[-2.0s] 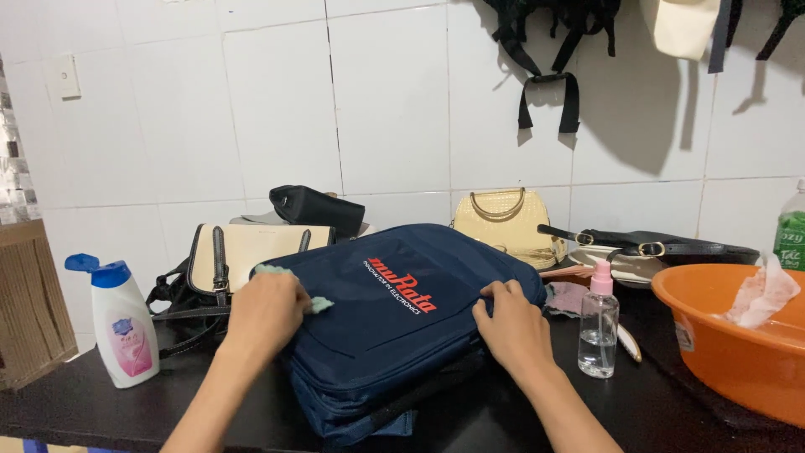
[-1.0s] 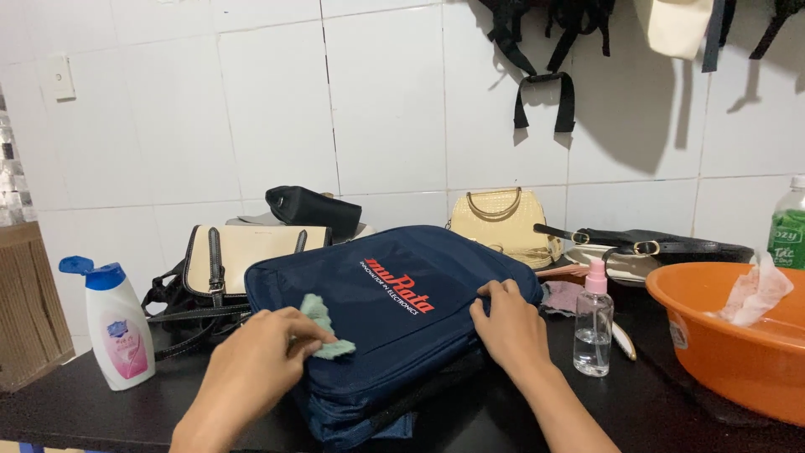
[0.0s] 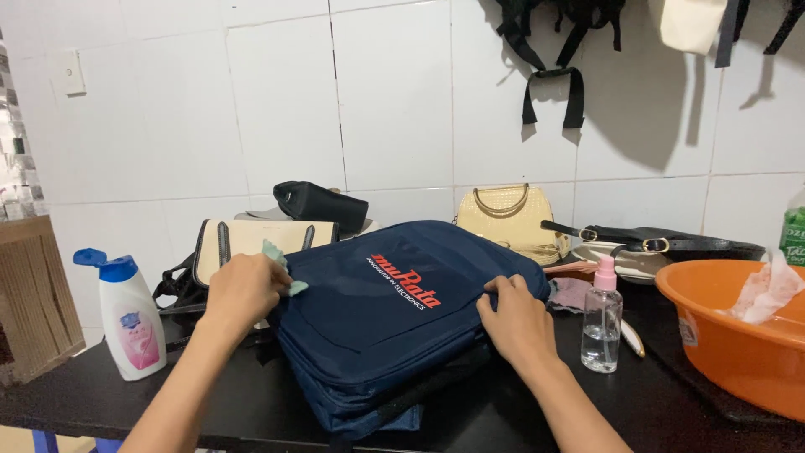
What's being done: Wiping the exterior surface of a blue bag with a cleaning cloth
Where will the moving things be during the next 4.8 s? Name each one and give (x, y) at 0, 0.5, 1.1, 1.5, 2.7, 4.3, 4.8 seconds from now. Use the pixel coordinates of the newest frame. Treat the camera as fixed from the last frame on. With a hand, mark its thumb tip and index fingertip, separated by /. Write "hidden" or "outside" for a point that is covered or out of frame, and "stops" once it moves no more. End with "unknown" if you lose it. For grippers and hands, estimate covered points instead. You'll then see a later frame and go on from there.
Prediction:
light green cleaning cloth: (282, 267) (332, 302) (415, 297) (402, 307) (346, 301) (314, 268) (310, 268)
left hand: (275, 289)/(284, 284) (322, 327)/(333, 322) (396, 316)/(420, 319) (374, 295)/(390, 282) (380, 405)/(397, 393) unknown
right hand: (489, 296)/(491, 293) (490, 297)/(492, 294) (485, 300)/(490, 294) (486, 298)/(491, 295) (355, 325)/(350, 310) (293, 277)/(323, 281) (286, 275)/(321, 280)

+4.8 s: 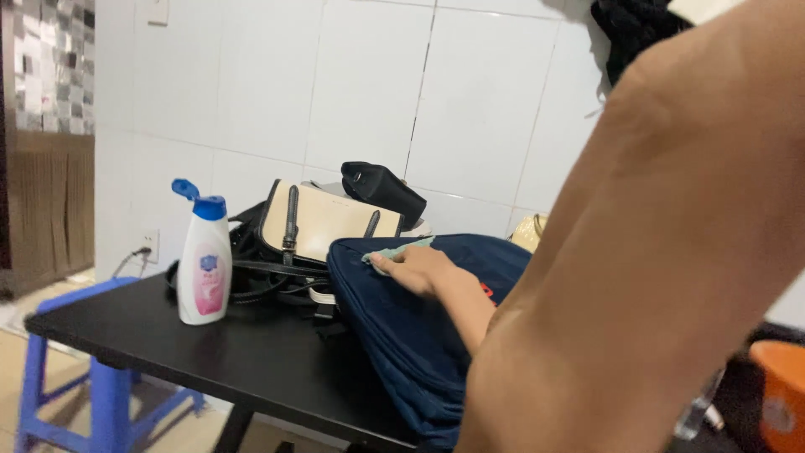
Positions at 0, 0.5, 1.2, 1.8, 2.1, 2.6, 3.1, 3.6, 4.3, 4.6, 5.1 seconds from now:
light green cleaning cloth: (395, 253) (442, 243) (422, 236) (412, 234) (459, 235) (485, 258) (544, 299) (554, 330) (476, 350) (549, 332) (547, 349)
right hand: (370, 255)/(391, 267) (408, 259)/(412, 262) (418, 238)/(420, 244) (405, 245)/(406, 243) (440, 238)/(449, 241) (475, 240)/(493, 282) (539, 272)/(545, 309) (573, 340)/(545, 346) (494, 398)/(478, 364) (535, 381)/(540, 344) (512, 390)/(534, 358)

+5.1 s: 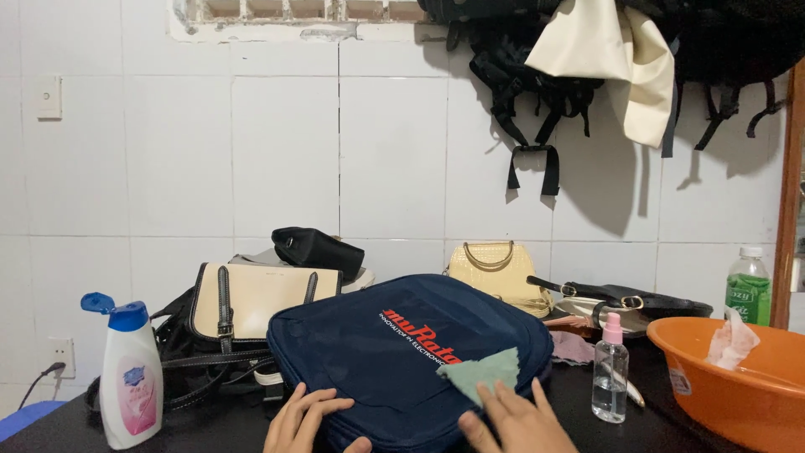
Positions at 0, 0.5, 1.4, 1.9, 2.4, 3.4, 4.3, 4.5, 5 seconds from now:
light green cleaning cloth: (484, 375) (490, 357) (500, 323) (455, 297) (424, 283) (373, 320) (483, 346) (496, 352) (466, 379)
left hand: (371, 428)/(348, 401) (370, 426)/(350, 399) (366, 426)/(350, 400) (339, 411)/(351, 407) (352, 417)/(360, 416) (383, 429)/(360, 408) stops

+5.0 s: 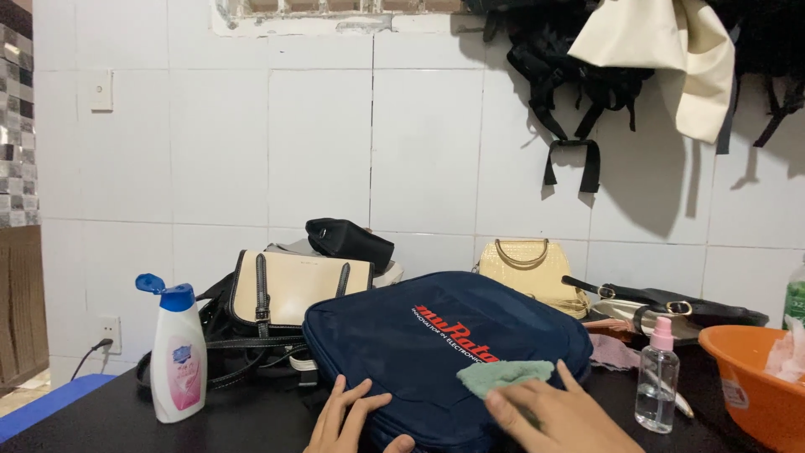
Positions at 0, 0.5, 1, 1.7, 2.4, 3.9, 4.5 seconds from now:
light green cleaning cloth: (503, 376) (415, 370) (446, 332) (530, 328) (508, 359) (549, 358) (498, 396)
right hand: (488, 399)/(486, 403) (406, 394)/(400, 390) (431, 319)/(447, 355) (503, 334)/(518, 347) (495, 379)/(489, 379) (537, 385)/(537, 365) outside/(492, 411)

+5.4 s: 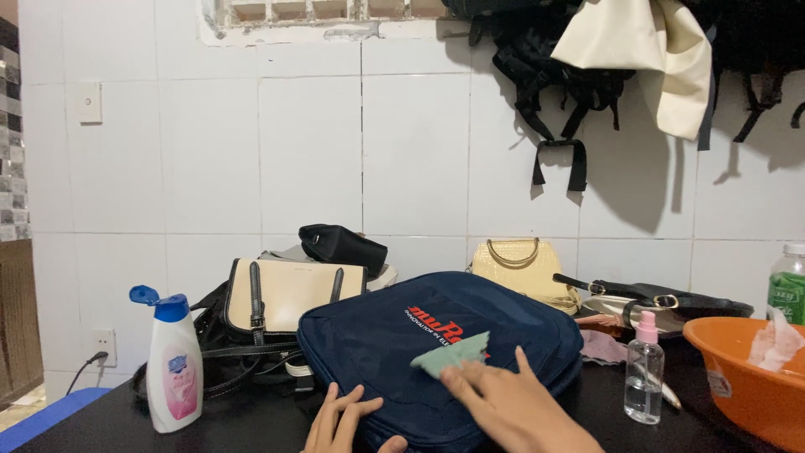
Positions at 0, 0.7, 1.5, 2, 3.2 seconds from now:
light green cleaning cloth: (453, 356) (493, 345) (473, 394) (518, 366) (522, 360)
right hand: (442, 372)/(448, 370) (479, 333)/(497, 382) (460, 443)/(465, 408) (506, 407)/(511, 375) (513, 386)/(512, 376)

